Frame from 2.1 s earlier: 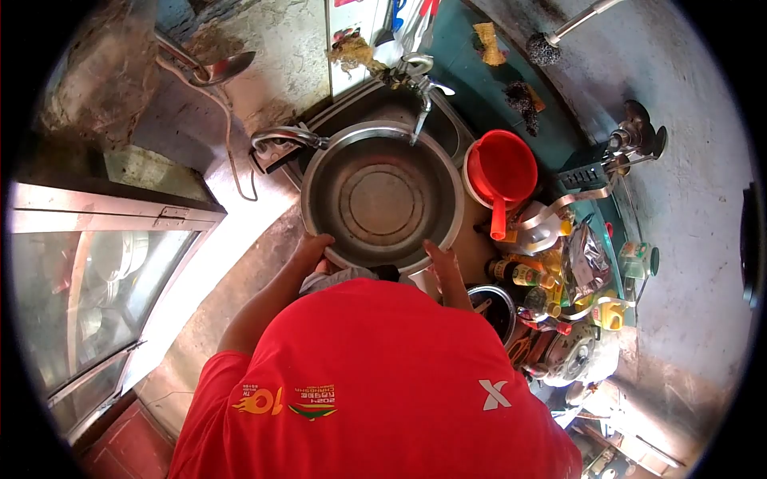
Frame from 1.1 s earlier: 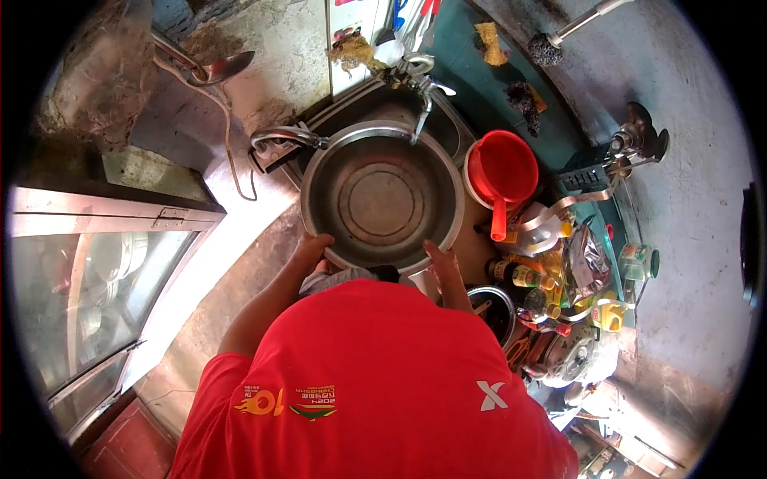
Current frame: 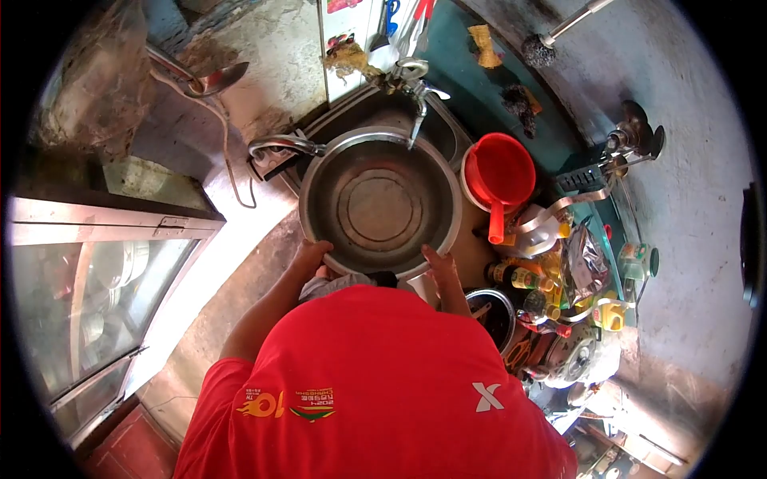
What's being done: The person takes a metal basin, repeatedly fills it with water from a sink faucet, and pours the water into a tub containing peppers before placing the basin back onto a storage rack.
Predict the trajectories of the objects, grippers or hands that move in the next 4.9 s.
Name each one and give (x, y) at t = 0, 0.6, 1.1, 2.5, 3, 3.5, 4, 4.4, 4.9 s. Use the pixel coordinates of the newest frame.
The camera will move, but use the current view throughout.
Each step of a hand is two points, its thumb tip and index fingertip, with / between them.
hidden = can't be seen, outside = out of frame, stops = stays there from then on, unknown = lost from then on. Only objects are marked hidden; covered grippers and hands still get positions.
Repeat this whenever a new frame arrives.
stainless steel basin: (380, 205) (380, 203) (380, 203) (381, 205) (385, 208) (382, 239) (387, 326) (399, 432) outside
left hand: (329, 246)/(330, 236) (330, 244)/(333, 235) (328, 244)/(331, 236) (329, 245)/(331, 238) (331, 247)/(333, 245) (312, 261)/(313, 264) (300, 329)/(306, 319) (326, 394)/(328, 376) outside
right hand: (425, 247)/(432, 244) (424, 246)/(433, 246) (425, 247)/(433, 244) (440, 146)/(459, 126) (430, 244)/(442, 238) (420, 292)/(425, 287) (388, 379)/(393, 370) (376, 469)/(386, 462) outside

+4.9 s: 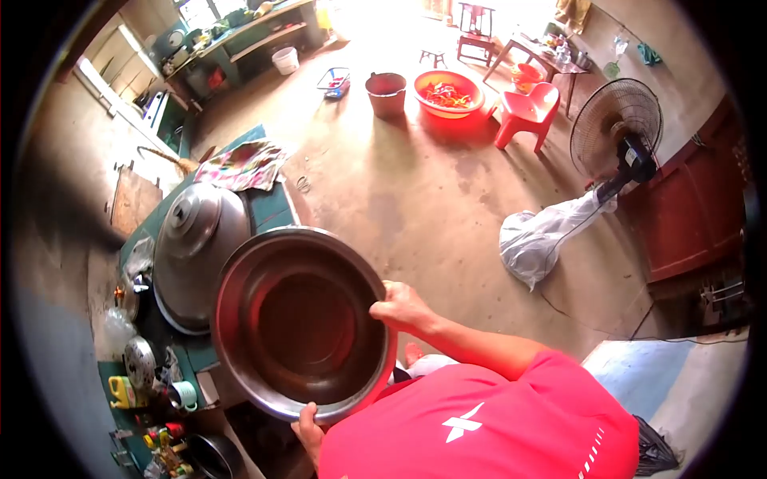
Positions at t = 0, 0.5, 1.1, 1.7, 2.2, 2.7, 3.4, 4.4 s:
stainless steel basin: (304, 322) (409, 169) (459, 96) (454, 90) (447, 103) (445, 107) (444, 99) (443, 67)
left hand: (312, 408)/(314, 400) (373, 222)/(378, 230) (433, 111)/(433, 117) (433, 89)/(432, 93) (430, 104)/(429, 107) (431, 108)/(430, 110) (431, 94)/(431, 100) (440, 49)/(427, 45)
right hand: (378, 307)/(372, 301) (473, 189)/(474, 191) (500, 120)/(500, 121) (483, 108)/(483, 109) (472, 114)/(472, 115) (470, 116)/(469, 119) (466, 108)/(466, 111) (460, 90)/(456, 95)

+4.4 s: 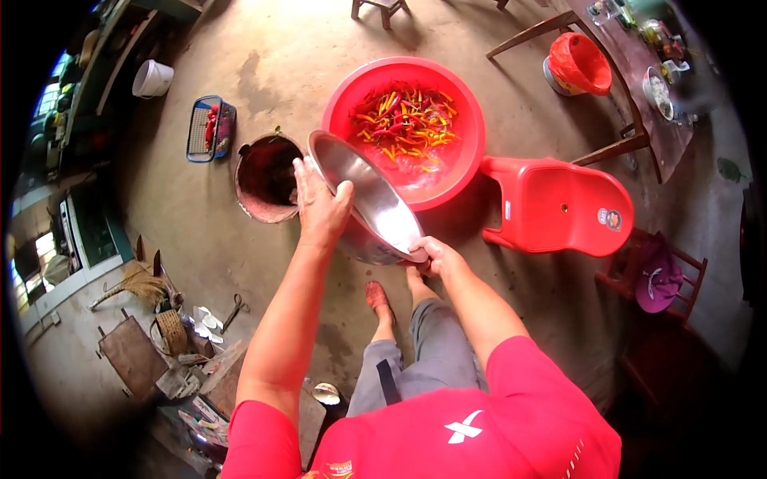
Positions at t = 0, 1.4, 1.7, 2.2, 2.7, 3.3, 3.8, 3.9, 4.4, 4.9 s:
stainless steel basin: (368, 204) (342, 446) (368, 470) outside outside outside outside outside outside outside
left hand: (344, 183)/(305, 158) (362, 451)/(362, 445) (353, 465)/(353, 460) outside/(388, 475) outside outside outside outside outside outside
right hand: (412, 247)/(405, 248) (367, 377)/(367, 370) (326, 401)/(325, 395) (310, 397)/(312, 394) (325, 441)/(326, 436) (332, 474)/(333, 469) outside outside outside outside

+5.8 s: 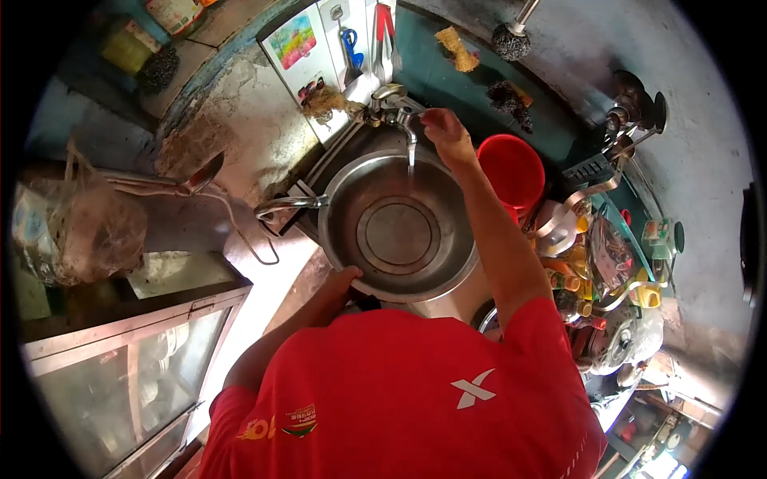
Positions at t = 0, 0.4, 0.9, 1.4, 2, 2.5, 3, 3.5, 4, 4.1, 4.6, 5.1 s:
stainless steel basin: (399, 228) (398, 222) (407, 218) stops
left hand: (362, 274)/(367, 274) (360, 268)/(366, 272) (365, 260)/(367, 259) (363, 257)/(366, 260) (362, 247)/(368, 252) (363, 255)/(362, 254) (360, 258)/(360, 257) (360, 262)/(360, 262) stops
right hand: (430, 126)/(428, 117) (453, 189)/(450, 179) (471, 240)/(477, 226) (467, 246)/(490, 224) (456, 251)/(461, 247) (456, 254)/(458, 249) (453, 254)/(458, 247) (451, 250)/(458, 238) stops

